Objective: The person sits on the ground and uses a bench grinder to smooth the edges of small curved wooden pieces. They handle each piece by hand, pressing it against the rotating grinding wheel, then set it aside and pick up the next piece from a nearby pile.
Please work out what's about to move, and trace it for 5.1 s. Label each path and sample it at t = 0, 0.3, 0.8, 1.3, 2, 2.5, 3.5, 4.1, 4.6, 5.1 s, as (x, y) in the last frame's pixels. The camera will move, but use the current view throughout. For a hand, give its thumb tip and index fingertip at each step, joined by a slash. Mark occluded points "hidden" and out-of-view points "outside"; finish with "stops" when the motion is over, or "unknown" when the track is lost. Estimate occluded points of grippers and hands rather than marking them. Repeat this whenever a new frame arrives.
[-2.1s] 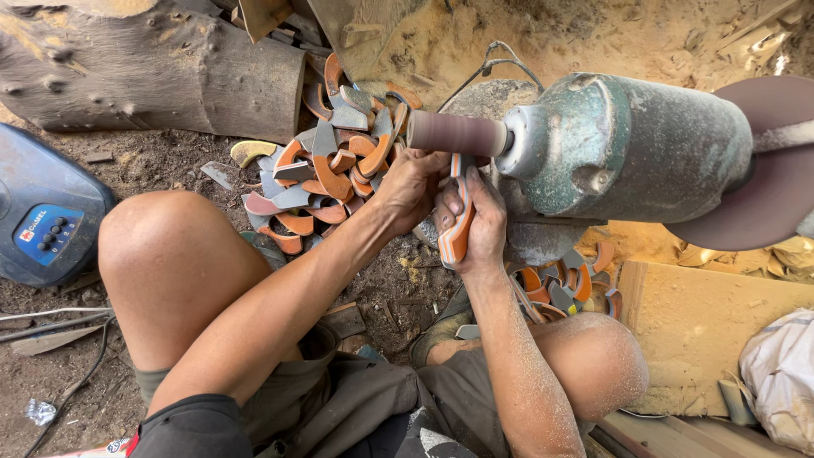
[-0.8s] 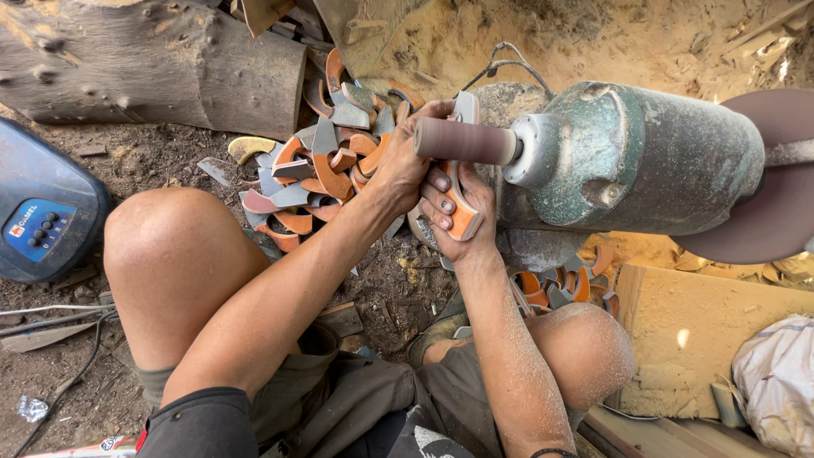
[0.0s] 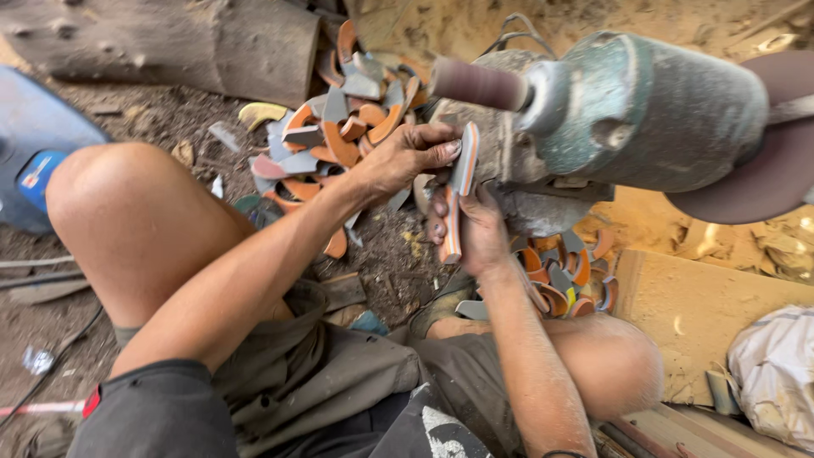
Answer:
curved orange and grey piece with white-striped edge: (459, 191) (467, 277) hidden hidden hidden hidden hidden hidden hidden hidden
curved orange and grey piece with blue-striped edge: hidden hidden hidden hidden (458, 165) (460, 163) (469, 133) (481, 87) (465, 145) (467, 166)
left hand: (452, 152)/(468, 142) (341, 227)/(346, 227) (339, 251)/(342, 251) (373, 197)/(368, 187) (457, 142)/(470, 123) (461, 139)/(475, 125) (460, 104)/(467, 103) (469, 55)/(474, 61) (462, 102)/(467, 106) (469, 144)/(482, 123)
right hand: (468, 187)/(446, 185) (478, 280)/(481, 269) (477, 270)/(488, 249) (408, 289)/(422, 228) (427, 192)/(432, 204) (430, 189)/(425, 190) (449, 175)/(447, 180) (457, 134)/(452, 145) (442, 181)/(443, 194) (428, 195)/(424, 208)

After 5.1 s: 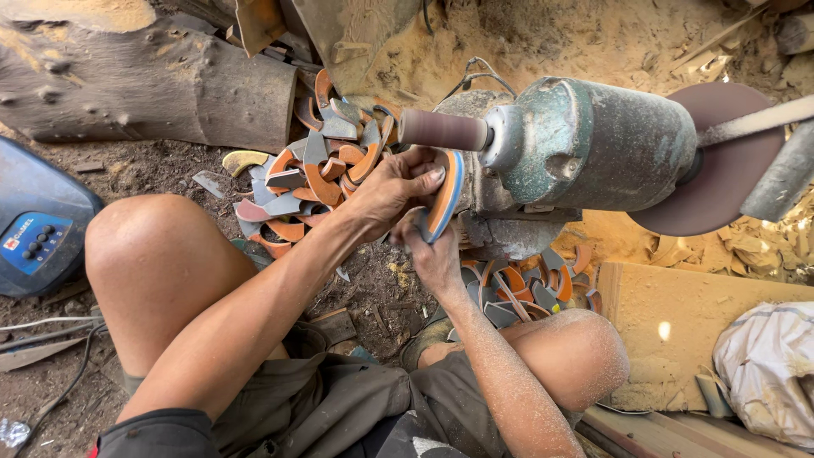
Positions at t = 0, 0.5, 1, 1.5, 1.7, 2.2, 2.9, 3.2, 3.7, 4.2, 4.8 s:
curved orange and grey piece with blue-striped edge: (444, 197) (439, 193) (435, 188) (442, 129) (443, 129) (430, 189) (429, 198) (422, 196) (434, 152) (435, 144) (437, 203)
left hand: (442, 178)/(453, 158) (436, 166)/(444, 165) (433, 147)/(437, 151) (428, 85)/(439, 90) (431, 88)/(440, 93) (427, 148)/(434, 147) (430, 166)/(434, 160) (423, 147)/(429, 149) (425, 103)/(429, 110) (425, 95)/(428, 103) (426, 165)/(435, 155)
right hand: (410, 225)/(407, 239) (383, 209)/(391, 200) (400, 211)/(392, 214) (417, 168)/(414, 173) (419, 171)/(414, 175) (392, 206)/(385, 215) (365, 213)/(362, 200) (373, 212)/(365, 216) (403, 177)/(401, 175) (409, 170)/(405, 169) (396, 233)/(391, 234)

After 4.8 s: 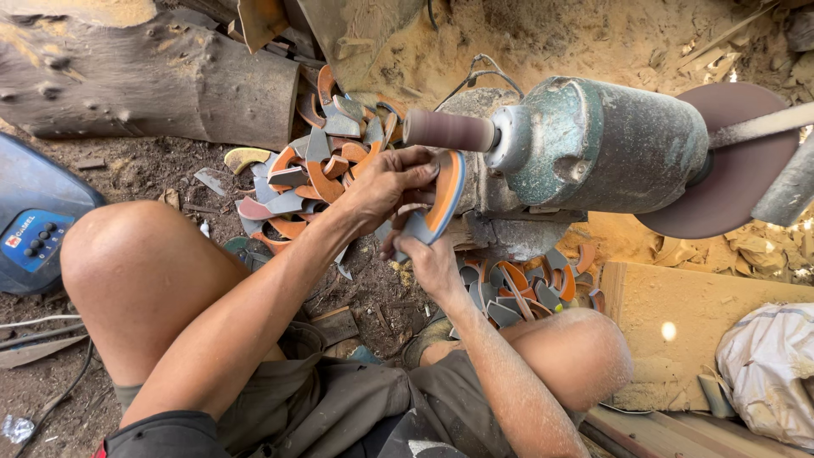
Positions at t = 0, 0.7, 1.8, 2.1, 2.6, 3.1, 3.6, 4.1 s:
curved orange and grey piece with blue-striped edge: (441, 204) (455, 204) (454, 149) (457, 137) (454, 191) (448, 205) (447, 189) (450, 139)
left hand: (430, 165)/(440, 155) (432, 176)/(451, 149) (437, 94)/(442, 88) (443, 84)/(436, 75) (438, 146)/(450, 136) (432, 175)/(454, 156) (435, 151)/(446, 138) (438, 86)/(432, 89)
right hand: (400, 233)/(394, 234) (476, 218)/(472, 227) (472, 160)/(455, 176) (466, 154)/(460, 167) (474, 196)/(461, 211) (466, 221)/(447, 222) (456, 208)/(442, 226) (453, 163)/(440, 174)

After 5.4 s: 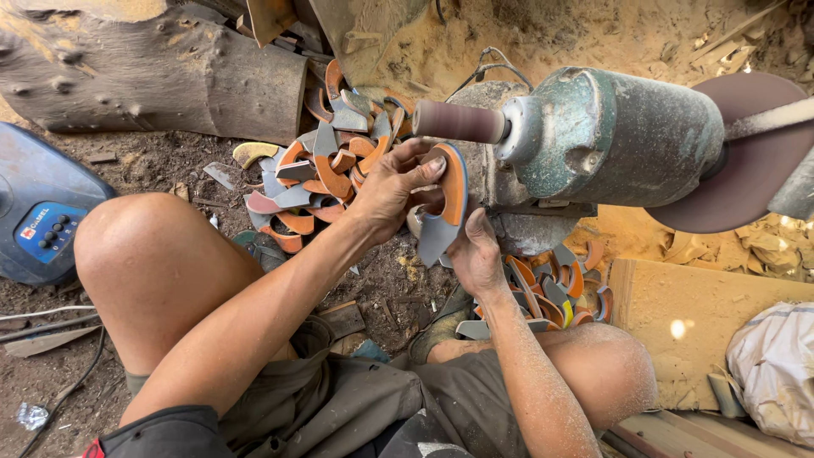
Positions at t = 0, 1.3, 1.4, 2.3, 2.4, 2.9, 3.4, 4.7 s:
curved orange and grey piece with blue-striped edge: (446, 204) (437, 197) (435, 195) (454, 118) (461, 109) (472, 100) (467, 102) (451, 171)
left hand: (440, 166)/(443, 147) (438, 137)/(444, 143) (437, 137)/(448, 142) (436, 141)/(446, 139) (441, 134)/(447, 132) (449, 115)/(454, 99) (445, 130)/(450, 125) (440, 156)/(448, 152)
right hand: (481, 215)/(450, 196) (459, 151)/(432, 178) (460, 153)/(432, 179) (422, 175)/(431, 186) (425, 166)/(431, 174) (433, 142)/(429, 155) (435, 166)/(434, 170) (442, 190)/(456, 198)

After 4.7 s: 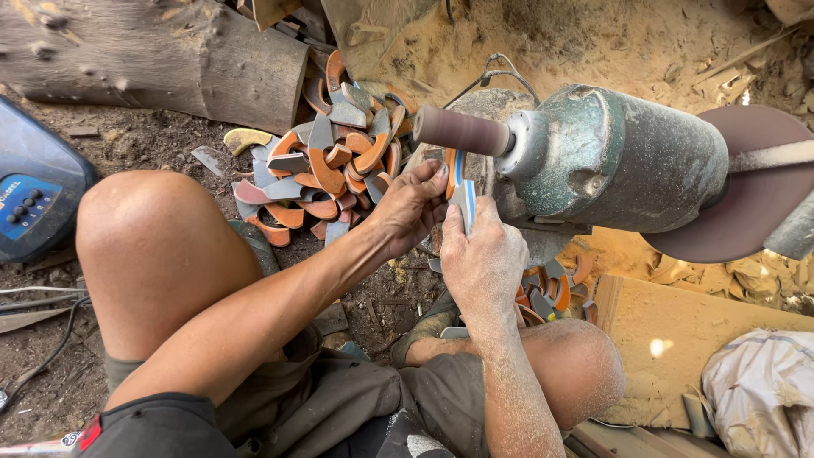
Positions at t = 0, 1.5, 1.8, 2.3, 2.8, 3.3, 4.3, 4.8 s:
curved orange and grey piece with blue-striped edge: (460, 186) (461, 186) (470, 192) (479, 142) (458, 203) (476, 153) (468, 176) (459, 205)
left hand: (449, 169)/(457, 165) (445, 171)/(460, 167) (449, 184)/(465, 175) (459, 145)/(463, 139) (440, 190)/(455, 184) (453, 150)/(463, 144) (447, 158)/(456, 154) (437, 190)/(441, 190)
right hand: (452, 206)/(464, 214) (451, 207)/(466, 218) (474, 214)/(478, 219) (461, 180)/(472, 175) (477, 229)/(472, 233) (473, 190)/(470, 192) (481, 203)/(474, 208) (482, 227)/(475, 232)

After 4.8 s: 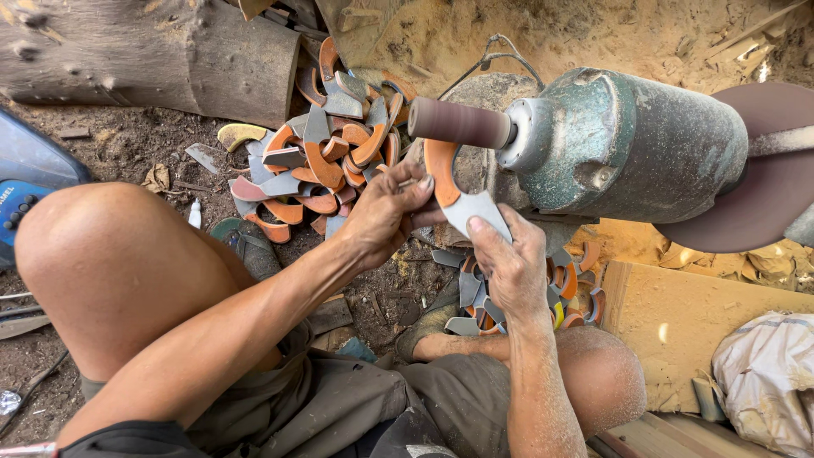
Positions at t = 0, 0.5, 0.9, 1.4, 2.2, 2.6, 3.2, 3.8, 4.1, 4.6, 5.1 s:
curved orange and grey piece with blue-striped edge: (454, 197) (444, 192) (446, 164) (462, 123) (466, 153) (463, 137) (459, 153) (449, 188) (445, 216) (436, 200) (439, 202)
left hand: (430, 181)/(434, 181) (410, 137)/(432, 153) (435, 72)/(453, 85) (448, 39)/(472, 34) (447, 71)/(461, 77) (442, 56)/(460, 52) (443, 70)/(462, 73) (445, 104)/(474, 125) (447, 148)/(464, 151) (437, 138)/(454, 146) (445, 137)/(462, 147)
right hand: (478, 221)/(471, 225) (449, 226)/(455, 228) (464, 187)/(440, 176) (482, 154)/(462, 151) (489, 174)/(473, 181) (486, 162)/(471, 162) (474, 176)/(458, 172) (455, 205)/(441, 197) (446, 239)/(430, 226) (454, 179)/(424, 204) (458, 179)/(430, 209)

